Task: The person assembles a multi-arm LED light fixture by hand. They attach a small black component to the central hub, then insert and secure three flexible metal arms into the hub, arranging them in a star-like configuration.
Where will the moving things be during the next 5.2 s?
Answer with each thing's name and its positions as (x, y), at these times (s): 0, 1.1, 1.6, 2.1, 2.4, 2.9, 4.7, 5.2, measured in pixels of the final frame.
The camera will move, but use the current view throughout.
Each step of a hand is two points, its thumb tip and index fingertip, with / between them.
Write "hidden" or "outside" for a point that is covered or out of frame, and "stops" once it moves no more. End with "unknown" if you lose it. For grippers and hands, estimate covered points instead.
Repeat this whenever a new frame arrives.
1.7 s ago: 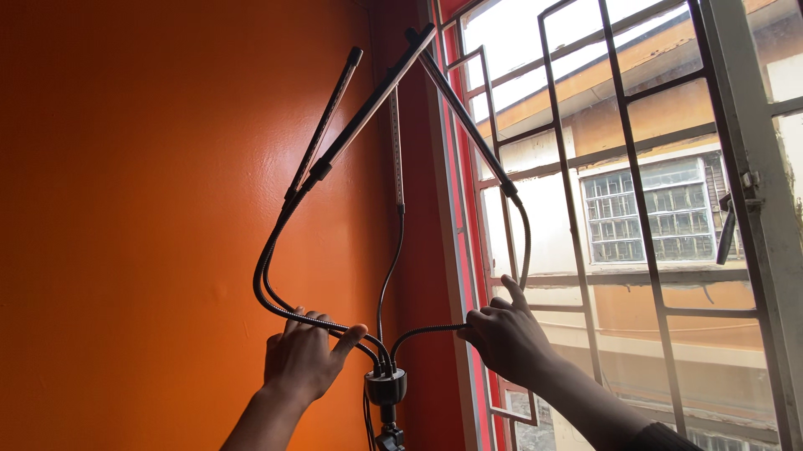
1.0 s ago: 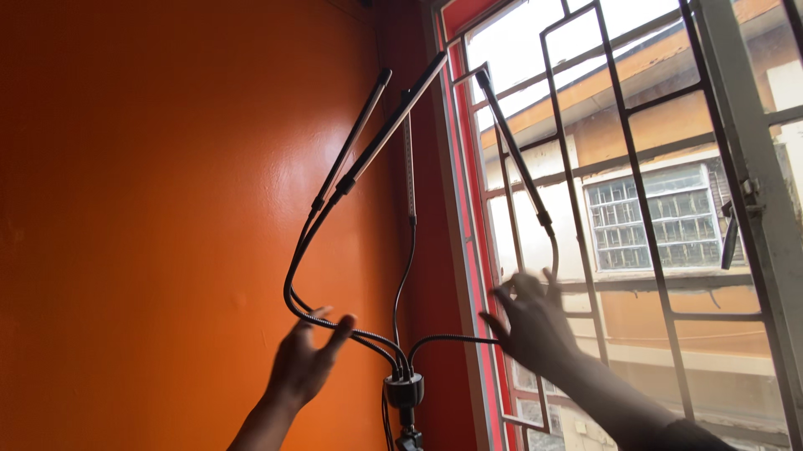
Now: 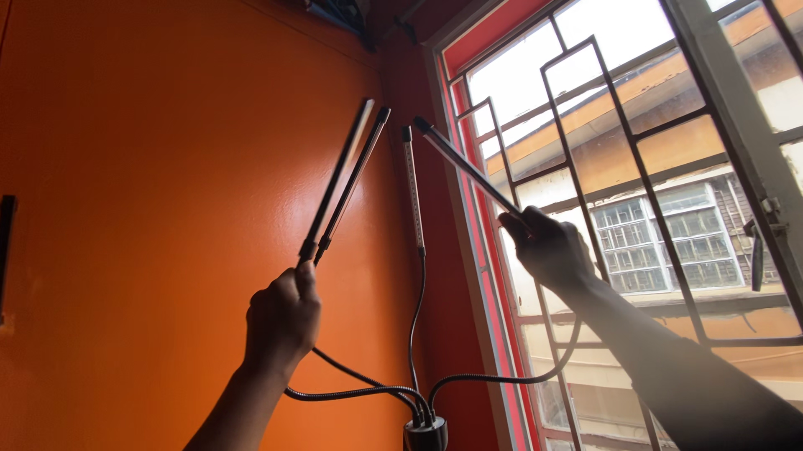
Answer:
black multi-arm LED lamp on tripod stand: (425, 433) outside outside outside (410, 449) (408, 449) (408, 445) (407, 430)
left hand: (309, 261)/(308, 293) (304, 257)/(295, 281) (326, 322)/(283, 288) (379, 449)/(371, 432) outside/(391, 438) outside/(400, 436) (394, 434)/(405, 430) unknown
right hand: (505, 220)/(517, 232) (478, 205)/(496, 227) (456, 300)/(473, 267) outside/(421, 440) outside/(421, 430) outside/(414, 428) outside/(412, 432) unknown

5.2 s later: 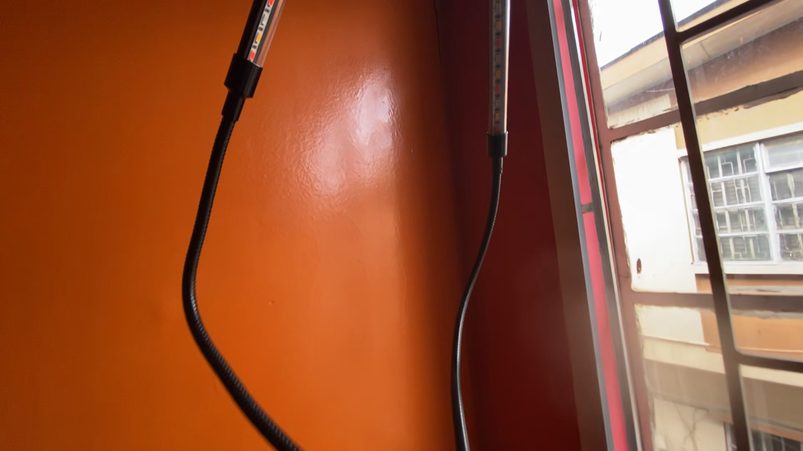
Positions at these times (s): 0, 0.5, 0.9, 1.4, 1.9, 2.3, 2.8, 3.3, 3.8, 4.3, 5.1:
black multi-arm LED lamp on tripod stand: outside outside outside outside outside outside outside outside (448, 382) (443, 440) outside

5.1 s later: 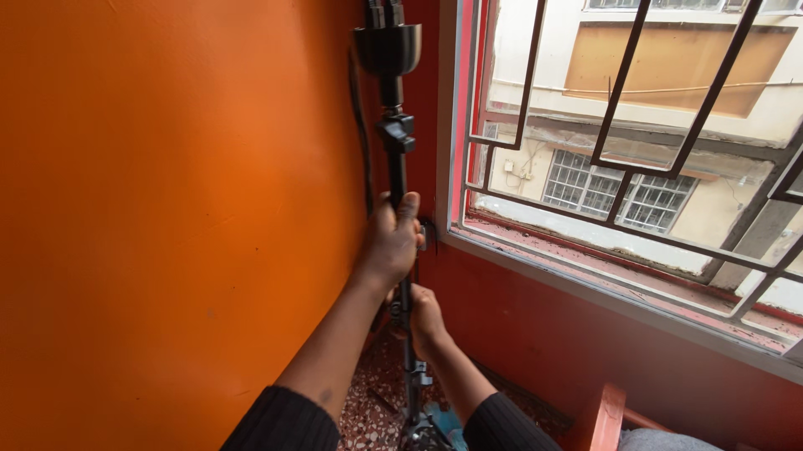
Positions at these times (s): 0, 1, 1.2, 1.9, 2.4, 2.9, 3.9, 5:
black multi-arm LED lamp on tripod stand: (389, 55) (487, 95) (479, 96) (465, 123) (462, 127) (460, 134) (453, 132) (460, 124)
left hand: (414, 188)/(417, 207) (495, 156)/(487, 171) (491, 151)/(483, 175) (489, 142)/(471, 184) (486, 143)/(474, 180) (486, 146)/(473, 181) (486, 149)/(472, 177) (477, 219)/(458, 204)
right hand: (406, 285)/(391, 298) (468, 233)/(454, 248) (466, 231)/(452, 249) (464, 249)/(450, 261) (445, 313)/(456, 340) (447, 316)/(454, 340) (447, 317)/(455, 337) (464, 340)/(474, 344)

